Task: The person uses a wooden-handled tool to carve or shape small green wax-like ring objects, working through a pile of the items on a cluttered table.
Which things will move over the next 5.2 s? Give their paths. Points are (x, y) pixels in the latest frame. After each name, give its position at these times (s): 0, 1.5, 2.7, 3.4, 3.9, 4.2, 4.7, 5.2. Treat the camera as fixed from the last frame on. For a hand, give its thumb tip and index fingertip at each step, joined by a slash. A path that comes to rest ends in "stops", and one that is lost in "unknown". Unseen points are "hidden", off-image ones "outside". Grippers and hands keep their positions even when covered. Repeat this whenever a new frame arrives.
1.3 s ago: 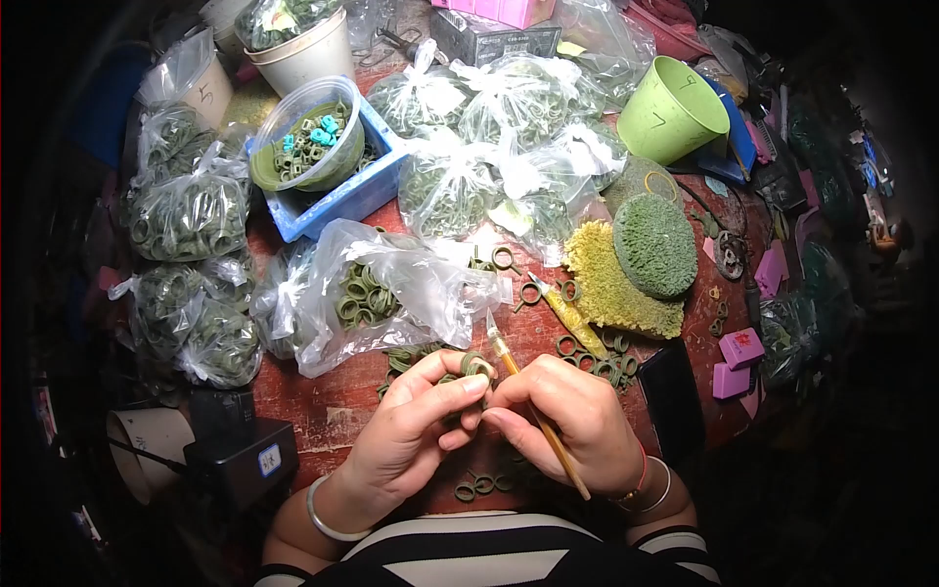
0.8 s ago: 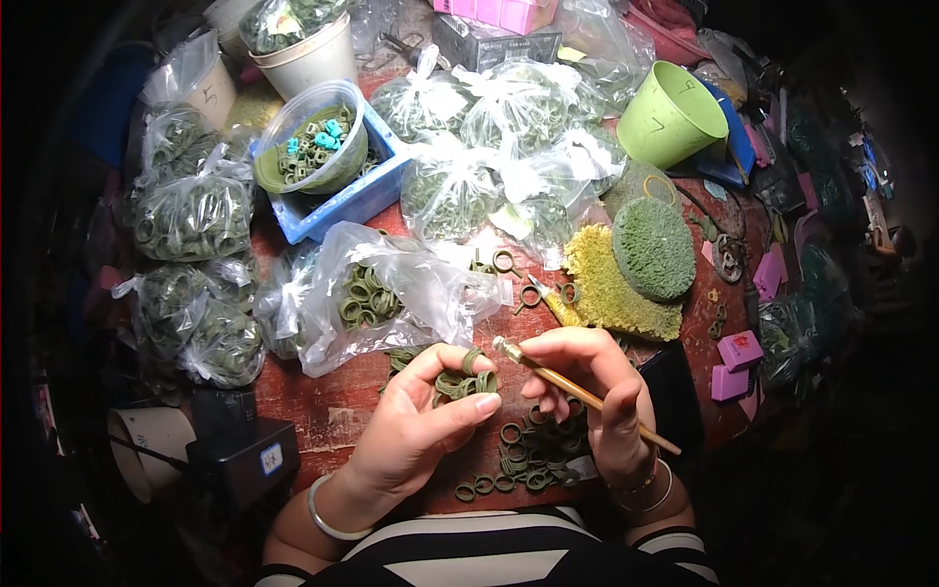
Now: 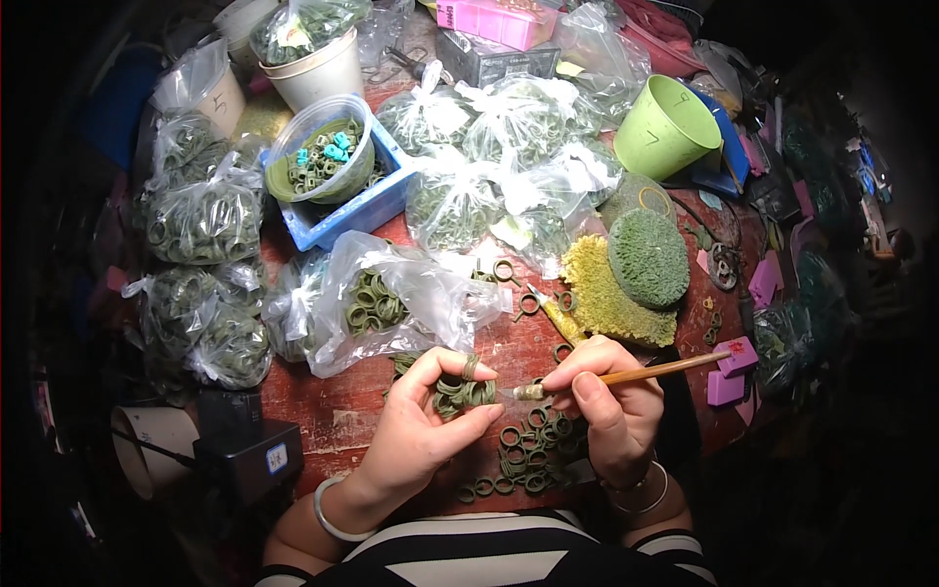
wooden-handled carving knife: (616, 377) (510, 401) (522, 404) (530, 419) (523, 418) (521, 417) stops
handful of green wax rings: (464, 393) (446, 408) (458, 386) stops
left hand: (494, 414)/(482, 374) (445, 362)/(453, 381) (477, 389)/(468, 378) stops
right hand: (577, 380)/(555, 383) (514, 408)/(507, 382) (508, 413)/(497, 382) (497, 419)/(496, 373) (496, 421)/(490, 378) stops

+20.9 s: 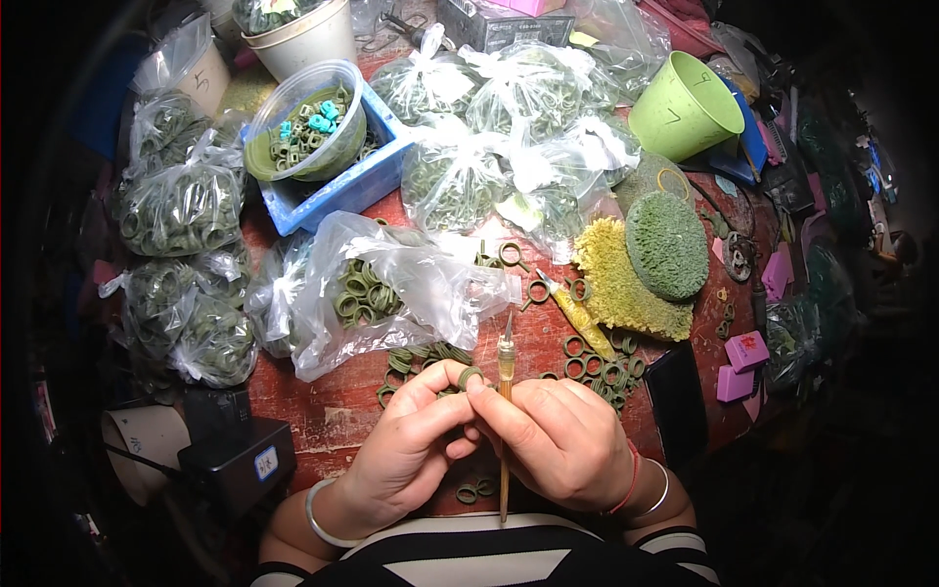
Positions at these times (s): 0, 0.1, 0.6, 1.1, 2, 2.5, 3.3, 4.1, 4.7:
wooden-handled carving knife: (505, 417) (505, 417) (563, 418) (633, 416) (637, 395) (658, 398) (647, 431) (618, 477) (590, 480)
handful of green wax rings: hidden (453, 390) (454, 389) (468, 388) (478, 396) stops

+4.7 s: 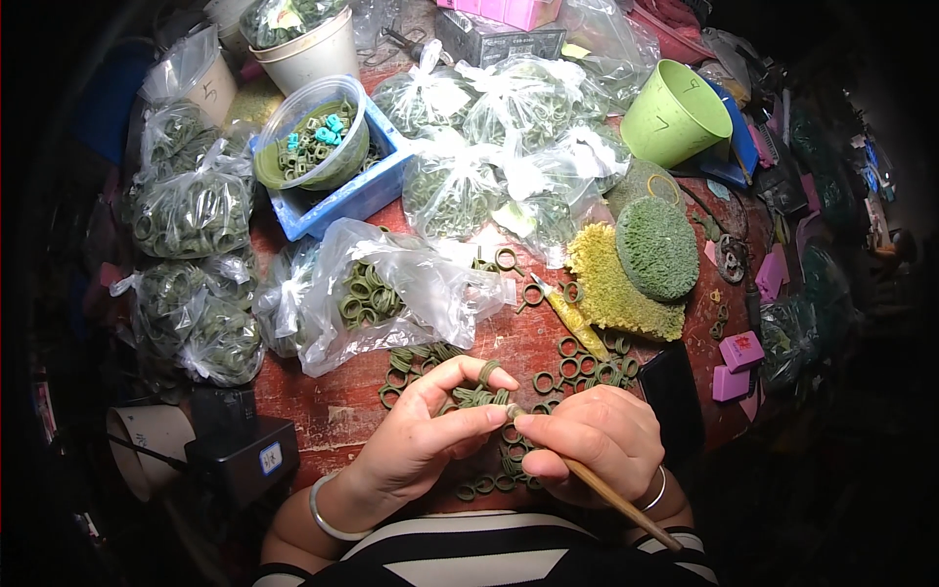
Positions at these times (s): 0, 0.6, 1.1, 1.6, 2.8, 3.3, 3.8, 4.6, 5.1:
wooden-handled carving knife: (582, 473) (572, 471) (554, 475) (541, 479) (536, 484) (533, 483) (523, 484) (515, 487) (505, 486)
left hand: (503, 415)/(506, 382) (493, 402)/(496, 372) (487, 399)/(496, 376) (483, 396)/(492, 377) stops
right hand: (508, 464)/(528, 418) (507, 452)/(523, 420) (499, 447)/(511, 421) (493, 450)/(505, 424) (489, 455)/(499, 426) (485, 454)/(498, 425) (481, 450)/(494, 423) stops

